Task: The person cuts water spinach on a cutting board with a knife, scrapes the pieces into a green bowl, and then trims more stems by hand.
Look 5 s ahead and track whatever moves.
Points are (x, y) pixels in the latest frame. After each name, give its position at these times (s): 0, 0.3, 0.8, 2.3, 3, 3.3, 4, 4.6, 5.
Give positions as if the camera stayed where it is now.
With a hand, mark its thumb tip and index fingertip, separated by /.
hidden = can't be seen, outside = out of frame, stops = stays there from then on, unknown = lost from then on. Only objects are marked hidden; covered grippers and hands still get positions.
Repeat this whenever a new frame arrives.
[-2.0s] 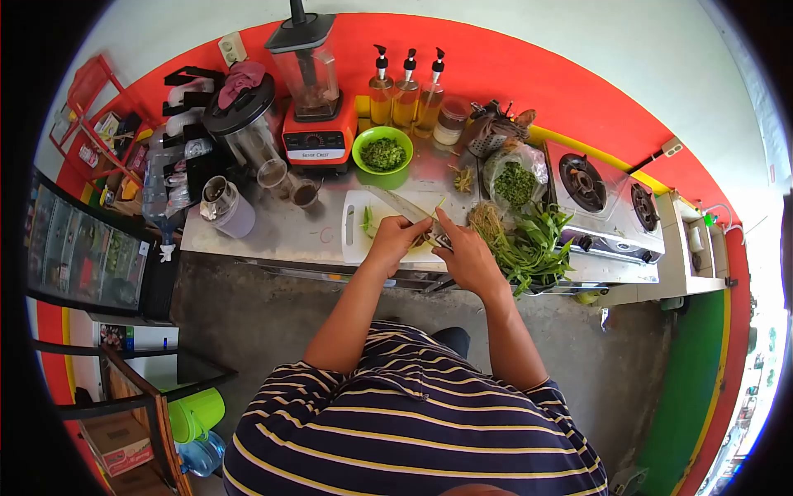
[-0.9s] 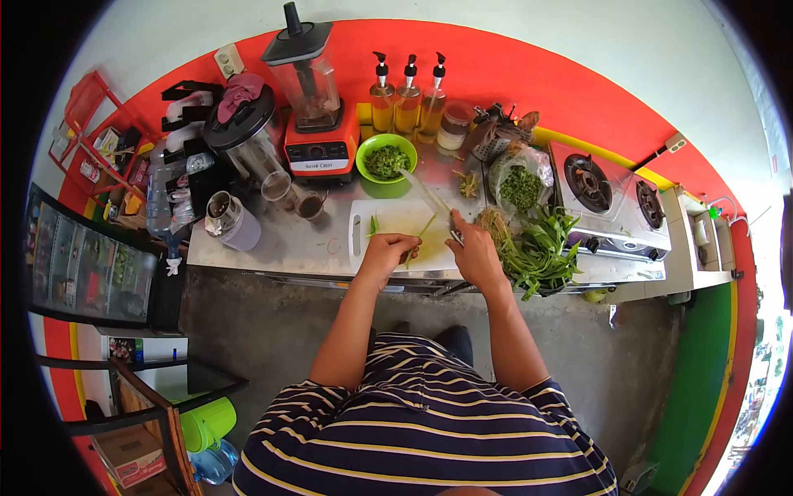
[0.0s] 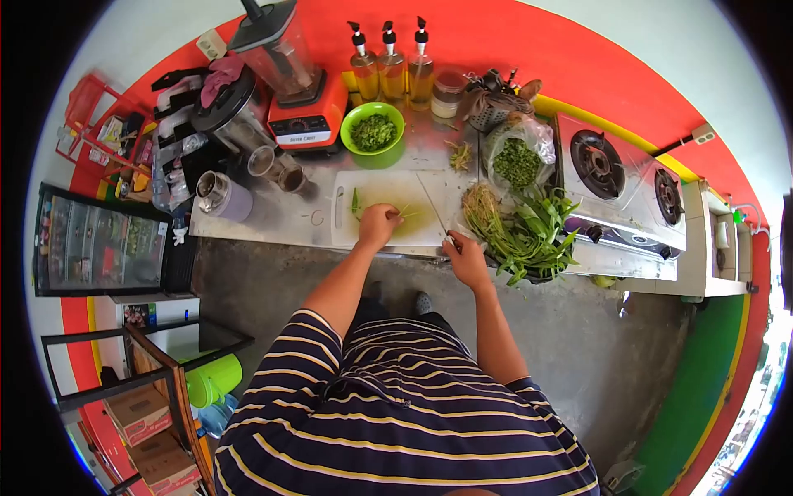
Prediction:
kitchen knife: (437, 215) (437, 214) (434, 208) (419, 210) (420, 213) (418, 206) (415, 205) stops
thin water spinach stems: (404, 215) (386, 216) stops
left hand: (401, 217)/(396, 212) (376, 216)/(372, 210) (397, 225)/(397, 216) (407, 219)/(415, 214) (405, 220)/(412, 212) (405, 218)/(412, 212) (394, 219)/(408, 214) stops
right hand: (445, 241)/(449, 232) (444, 237)/(445, 235) (438, 230)/(442, 238) (415, 238)/(425, 243) (416, 238)/(428, 243) (417, 233)/(428, 236) (412, 233)/(425, 234) stops

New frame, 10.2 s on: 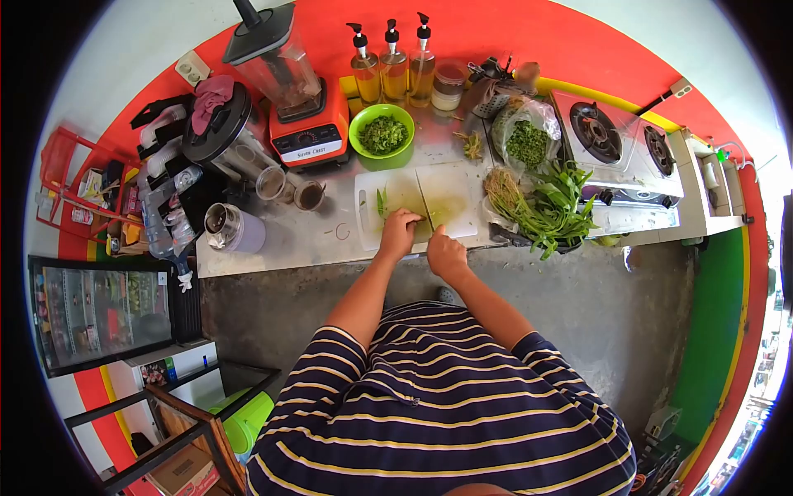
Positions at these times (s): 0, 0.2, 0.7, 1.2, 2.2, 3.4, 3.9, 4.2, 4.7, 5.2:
kitchen knife: (426, 205) (423, 199) (423, 203) (437, 203) (442, 209) (434, 206) stops
thin water spinach stems: (410, 218) (410, 218) (409, 219) (411, 222) (409, 224) (422, 221) stops
left hand: (414, 220)/(422, 216) (414, 220)/(421, 215) (414, 220)/(420, 216) (415, 222)/(416, 218) (422, 241)/(425, 222) (428, 223)/(430, 216) stops
right hand: (431, 237)/(442, 235) (432, 231)/(441, 227) (429, 235)/(439, 232) (440, 231)/(451, 232) (447, 233)/(456, 236) (442, 237)/(452, 234) stops

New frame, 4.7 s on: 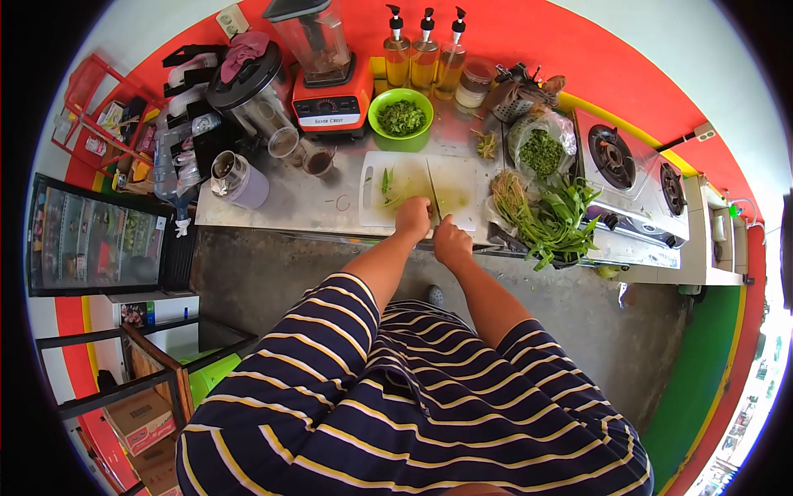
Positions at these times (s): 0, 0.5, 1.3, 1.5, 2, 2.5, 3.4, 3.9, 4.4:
kitchen knife: (435, 195) (434, 194) (432, 197) (431, 200) (458, 198) (438, 201) (435, 197) stops
right hand: (436, 227)/(448, 225) (438, 227)/(448, 223) (437, 232)/(446, 224) (435, 237)/(443, 232) (455, 227)/(466, 228) (438, 231)/(450, 231) (441, 232)/(448, 227) (437, 236)/(444, 230) (435, 235)/(442, 229)

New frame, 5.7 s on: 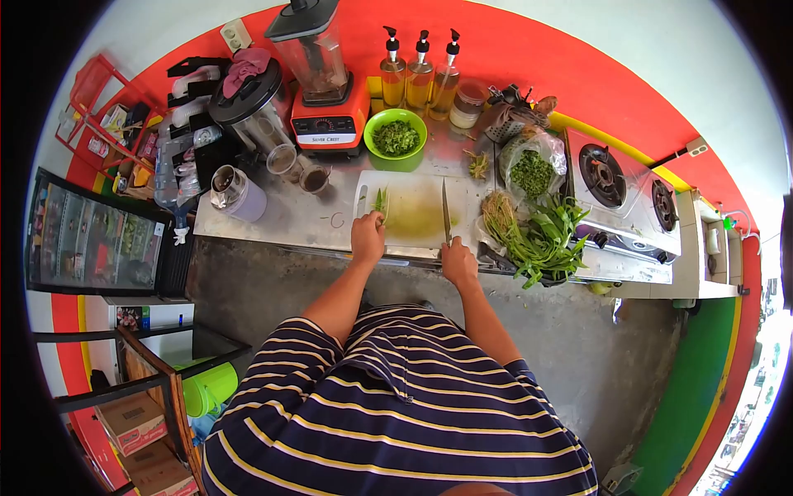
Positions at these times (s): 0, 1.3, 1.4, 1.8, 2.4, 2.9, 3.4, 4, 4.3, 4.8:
kitchen knife: (446, 217) (416, 213) (416, 218) (415, 221) (410, 212) (409, 211) (407, 215) (437, 218) (445, 220) (427, 215)
thin water spinach stems: (385, 213) (408, 231) (407, 232) (406, 235) (404, 229) (400, 230) (397, 228) (397, 223) (414, 224) (409, 231)
left hand: (382, 225)/(383, 218) (405, 246)/(411, 226) (404, 248)/(411, 228) (402, 248)/(409, 229) (396, 233)/(406, 227) (397, 230)/(399, 226) (396, 231)/(398, 224) (403, 225)/(404, 223) (420, 226)/(420, 224) (401, 230)/(404, 226)
right hand: (443, 242)/(455, 244) (426, 242)/(433, 232) (426, 249)/(433, 239) (427, 249)/(432, 241) (421, 246)/(428, 237) (417, 247)/(424, 237) (412, 252)/(420, 244) (433, 246)/(444, 247) (439, 245)/(451, 247) (421, 241)/(433, 242)

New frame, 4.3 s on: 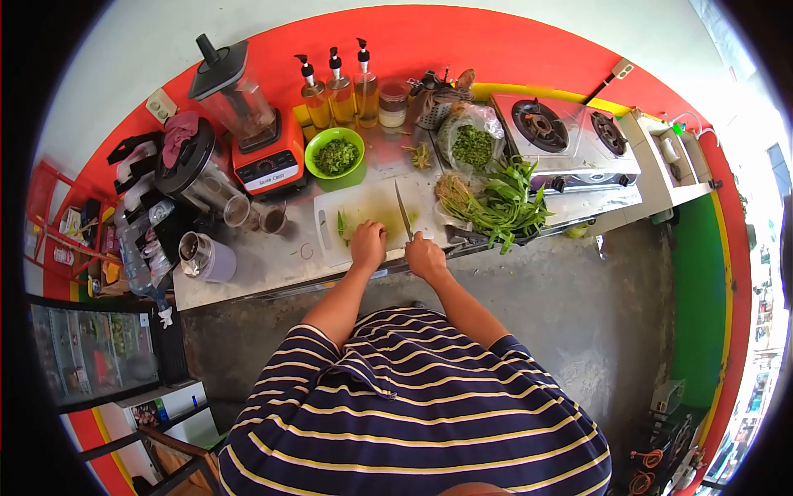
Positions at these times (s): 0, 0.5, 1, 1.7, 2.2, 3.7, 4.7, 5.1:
kitchen knife: (405, 217) (387, 218) (384, 219) (381, 221) (380, 222) (374, 221) stops
left hand: (384, 231)/(383, 228) (368, 240)/(370, 235) stops
right hand: (408, 242)/(419, 240) (390, 244)/(401, 241) (389, 247)/(400, 242) (386, 249)/(398, 245) (385, 251)/(397, 246) (383, 251)/(391, 243) stops

